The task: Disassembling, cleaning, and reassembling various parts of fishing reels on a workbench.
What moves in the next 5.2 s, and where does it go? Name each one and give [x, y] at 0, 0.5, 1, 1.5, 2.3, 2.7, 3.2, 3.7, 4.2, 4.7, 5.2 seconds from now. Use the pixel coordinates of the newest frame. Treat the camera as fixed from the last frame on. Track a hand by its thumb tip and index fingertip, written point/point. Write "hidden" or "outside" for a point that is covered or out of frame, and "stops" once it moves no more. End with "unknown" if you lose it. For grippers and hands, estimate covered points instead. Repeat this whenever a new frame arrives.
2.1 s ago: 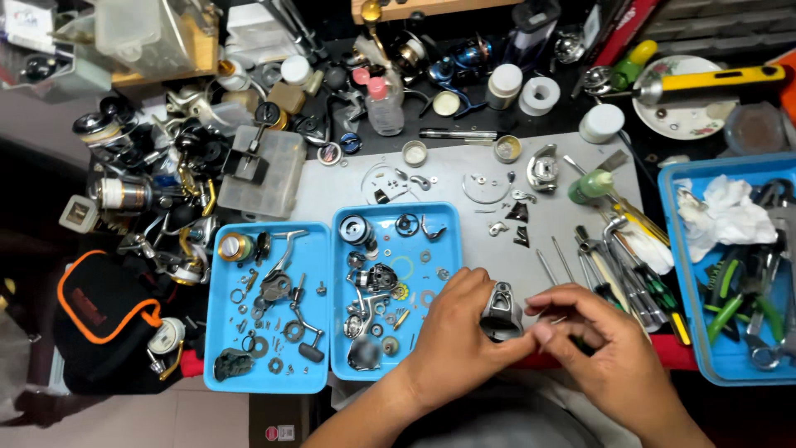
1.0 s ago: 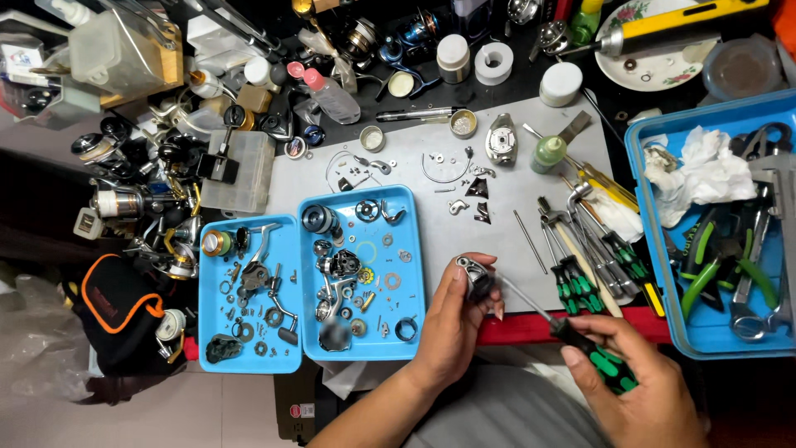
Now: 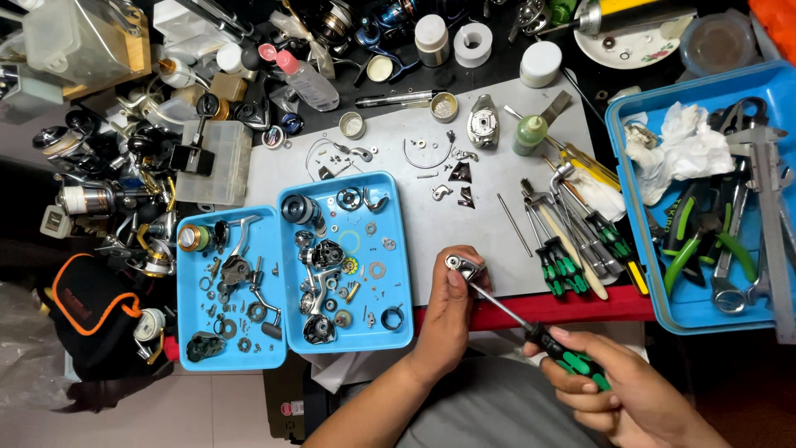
silver reel rotor: [464, 266] [462, 268] [459, 266] [462, 267] [481, 286] [481, 282] [486, 286] [486, 286] [481, 282] stops
green and black screwdriver: [547, 342] [540, 328] [541, 320] [540, 315] [576, 330] [577, 336] [587, 348] [584, 349] [575, 323] [575, 313] [573, 314]
left hand: [457, 270]/[480, 265] [456, 273]/[478, 267] [451, 272]/[474, 258] [457, 276]/[477, 258] [493, 288]/[498, 275] [498, 293]/[504, 282] [502, 296]/[507, 287] [495, 301]/[509, 291] [495, 291]/[503, 282] stops
right hand: [554, 331]/[539, 355] [540, 340]/[547, 309] [541, 334]/[551, 310] [535, 336]/[549, 302] [575, 352]/[580, 318] [578, 348]/[576, 329] [591, 334]/[581, 367] [585, 332]/[578, 374] [571, 343]/[584, 301] [573, 338]/[590, 297] [601, 328]/[588, 304]

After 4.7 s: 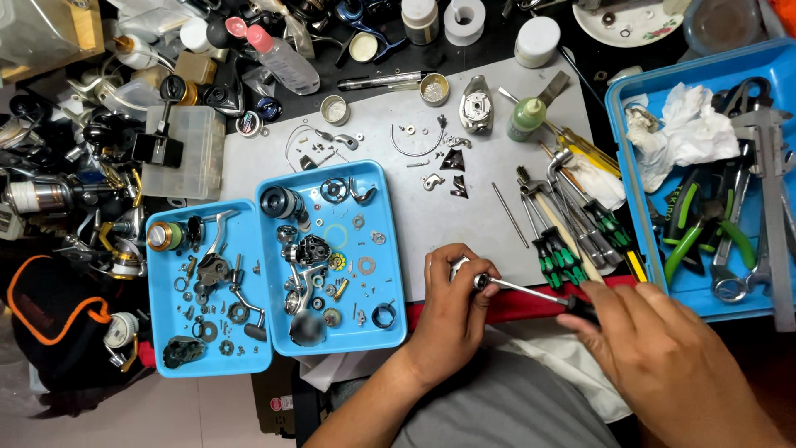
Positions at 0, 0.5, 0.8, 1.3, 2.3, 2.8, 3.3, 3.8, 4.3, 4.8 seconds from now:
silver reel rotor: [471, 275] [471, 274] [469, 275] [469, 275] [462, 285] [472, 291] [456, 286] [457, 296] [450, 333] [256, 317]
green and black screwdriver: [570, 304] [568, 305] [571, 299] [592, 297] [585, 215] [585, 215] [585, 215] [585, 215] [585, 215] hidden
tiny screw: hidden hidden hidden hidden hidden hidden [518, 275] [507, 288] hidden hidden
left hand: [488, 282]/[495, 274] [489, 282]/[493, 272] [488, 282]/[493, 272] [487, 282]/[493, 275] [468, 288]/[486, 276] [474, 298]/[497, 281] [451, 293]/[481, 276] [453, 305]/[479, 282] [442, 347]/[475, 316] [228, 329]/[300, 301]
right hand: [569, 331]/[586, 289] [598, 320]/[584, 296] [597, 319]/[588, 293] [598, 321]/[603, 284] [485, 306]/[476, 292] [488, 310]/[488, 296] [523, 286]/[529, 286] [515, 300]/[516, 291] [507, 296]/[512, 291] [361, 200]/[361, 196]

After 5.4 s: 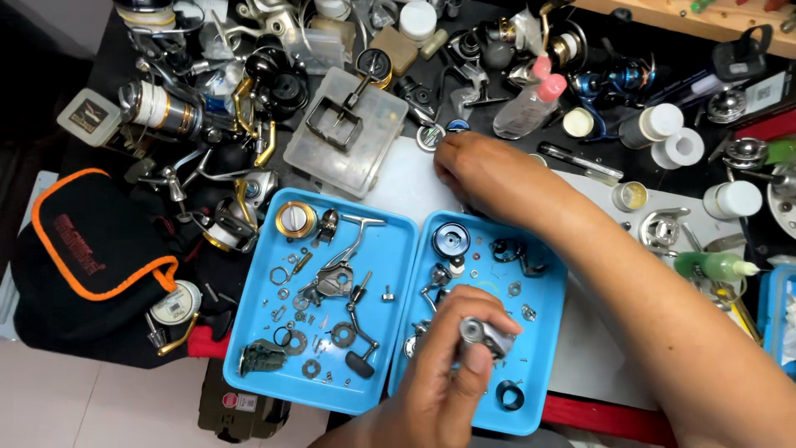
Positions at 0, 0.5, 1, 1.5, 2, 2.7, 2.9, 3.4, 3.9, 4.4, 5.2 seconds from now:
silver reel rotor: [484, 337] [495, 322] [531, 342] [550, 357] [546, 353] [534, 351] [526, 345] [515, 333] [521, 339] [522, 335] [488, 162]
small black rotor cover: hidden hidden [536, 354] [557, 374] [575, 355] [500, 201] [448, 187] [435, 188] stops
left hand: [477, 349]/[514, 330] [481, 324]/[523, 322] [524, 344]/[558, 349] [560, 370]/[574, 377] [548, 358]/[577, 366] [526, 347]/[559, 365] [513, 341]/[551, 354] [497, 325]/[538, 338] [506, 334]/[545, 346] [501, 338]/[524, 308] [408, 379]/[417, 331]
right hand: [450, 177]/[453, 178] [456, 177]/[450, 169] [545, 388]/[547, 344] [561, 404]/[568, 376] [596, 375]/[593, 350] [508, 208]/[505, 200] [449, 195]/[450, 188] [456, 196]/[453, 192] [447, 197]/[459, 196] [541, 367]/[516, 312] [485, 180]/[495, 177]

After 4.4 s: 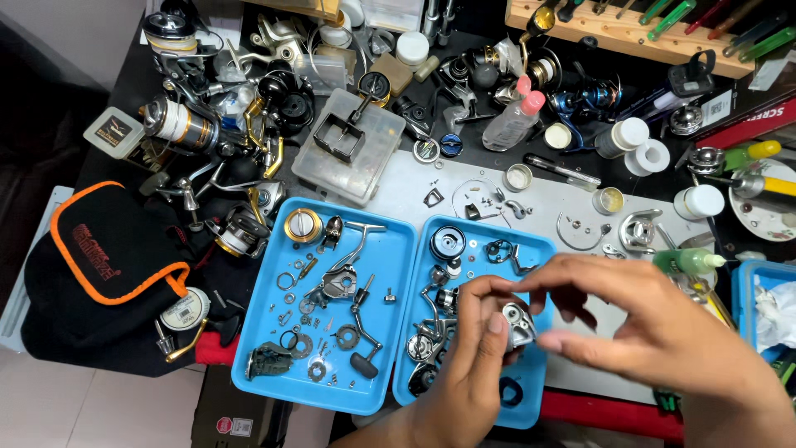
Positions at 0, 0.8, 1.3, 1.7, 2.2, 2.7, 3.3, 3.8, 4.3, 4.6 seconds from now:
silver reel rotor: [517, 324] [477, 172] [467, 165] [462, 161] stops
gold reel spool: [302, 225] [302, 225] [302, 225] [302, 225] [302, 225] [308, 225] [387, 332] [605, 409] [641, 416] [679, 421]
silver drag knob: [301, 224] [301, 224] [301, 224] [301, 224] [301, 224] [328, 262] [377, 333] [583, 388] [616, 382] [633, 379]
left hand: [499, 318]/[517, 294] [417, 353]/[423, 312] [446, 405]/[464, 385] outside [347, 275]/[336, 239] [295, 265]/[295, 208] [404, 352]/[380, 292] [610, 395]/[613, 370] [668, 436]/[680, 397] outside/[690, 397]
right hand: [535, 339]/[511, 294] [476, 185]/[485, 182] [456, 173]/[464, 171] [455, 177]/[466, 173] [578, 344]/[561, 333] [524, 382]/[503, 377] [493, 404]/[475, 387] [640, 434]/[637, 406] [642, 405]/[607, 378] [661, 400]/[645, 384]

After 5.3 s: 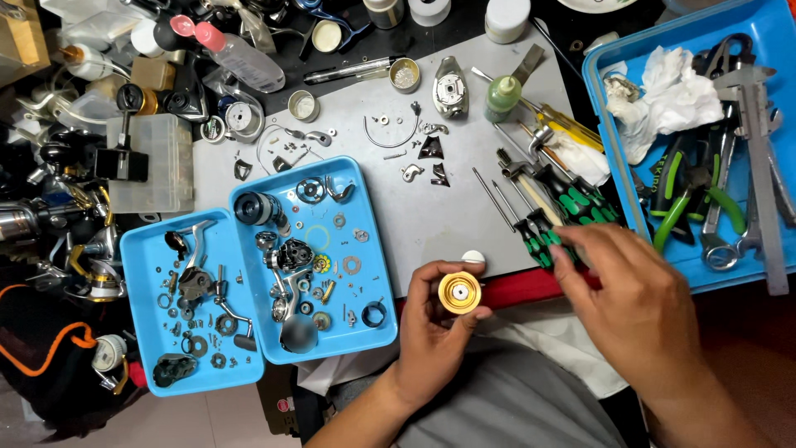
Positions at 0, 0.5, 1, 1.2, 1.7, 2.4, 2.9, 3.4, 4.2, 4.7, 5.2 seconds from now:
gold reel spool: [459, 292] [449, 281] [416, 280] [416, 282] [410, 287] [427, 292] [427, 290] [430, 295] [429, 293] [427, 287] [428, 284]
metal tweezers: hidden hidden [553, 198] [575, 225] [500, 281] [458, 293] [458, 281] [461, 282] [462, 284] [474, 237] [466, 285]
gray drag washer: [460, 292] [450, 279] [427, 277] [428, 278] [424, 279] [436, 283] [438, 282] hidden hidden [436, 282] [437, 280]
left hand: [486, 307]/[463, 271] [480, 291]/[460, 259] [436, 291]/[428, 252] [443, 293]/[425, 257] [434, 296]/[429, 257] [441, 299]/[441, 261] [442, 296]/[444, 256] [434, 289]/[451, 274] [440, 294]/[450, 269] [441, 295]/[442, 263] [442, 294]/[445, 259]
right hand: [553, 255]/[556, 236] [542, 206]/[559, 212] [555, 201]/[562, 202] [564, 213]/[562, 216] [514, 298]/[505, 272] [466, 307]/[465, 293] [472, 295]/[465, 280] [479, 296]/[475, 287] [477, 296]/[474, 288] [481, 247]/[486, 241] [474, 303]/[472, 284]

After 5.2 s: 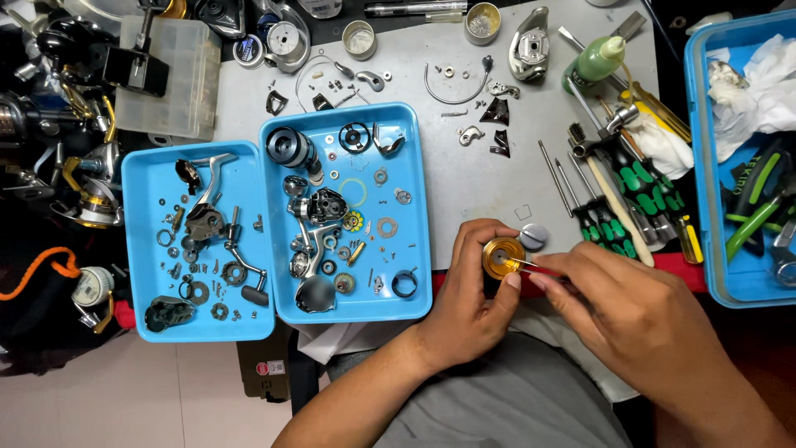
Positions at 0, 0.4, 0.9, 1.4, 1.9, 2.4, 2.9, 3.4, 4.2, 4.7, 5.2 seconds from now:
gold reel spool: [504, 258] [505, 257] [507, 261] [502, 265] [520, 317] [509, 322] [507, 329] [506, 328] [394, 340] [97, 216] [141, 186]
metal tweezers: [535, 266] [520, 262] [527, 259] [553, 230] [529, 200] [557, 190] hidden hidden hidden hidden hidden
gray drag washer: [500, 256] [501, 257] [504, 258] [534, 229] [503, 208] [503, 208] [503, 208] [503, 208] hidden hidden hidden
left hand: [513, 272]/[514, 234] [508, 273]/[513, 236] [511, 274]/[516, 237] [521, 278]/[514, 241] [542, 339]/[535, 283] [534, 344]/[525, 287] [531, 354]/[523, 294] [530, 355]/[523, 295] [420, 368]/[392, 309] [123, 231]/[84, 197] [161, 202]/[119, 173]
right hand: [543, 287]/[542, 266] [532, 283]/[536, 274] [541, 274]/[541, 261] [567, 243]/[568, 234] [535, 212]/[543, 211] [562, 208]/[576, 199] [525, 206]/[528, 190] [534, 206]/[518, 204] [508, 218]/[505, 213] [410, 225]/[404, 225] [234, 195]/[229, 204]

